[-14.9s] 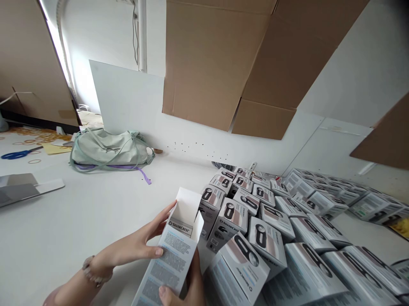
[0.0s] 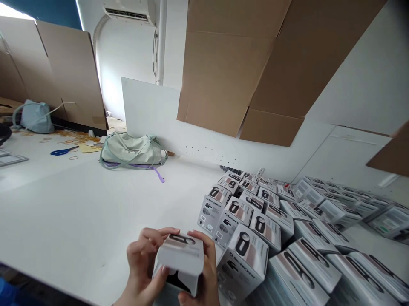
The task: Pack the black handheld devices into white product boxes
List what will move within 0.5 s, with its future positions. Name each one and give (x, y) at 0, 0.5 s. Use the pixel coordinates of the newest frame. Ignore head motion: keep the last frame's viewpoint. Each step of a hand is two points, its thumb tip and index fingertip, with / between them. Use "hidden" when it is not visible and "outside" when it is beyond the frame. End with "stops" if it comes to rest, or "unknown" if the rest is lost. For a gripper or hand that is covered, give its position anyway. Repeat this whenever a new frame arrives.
left hand: (160, 258)/(160, 245) (167, 274)/(177, 265)
right hand: (181, 301)/(180, 249) (179, 284)/(179, 271)

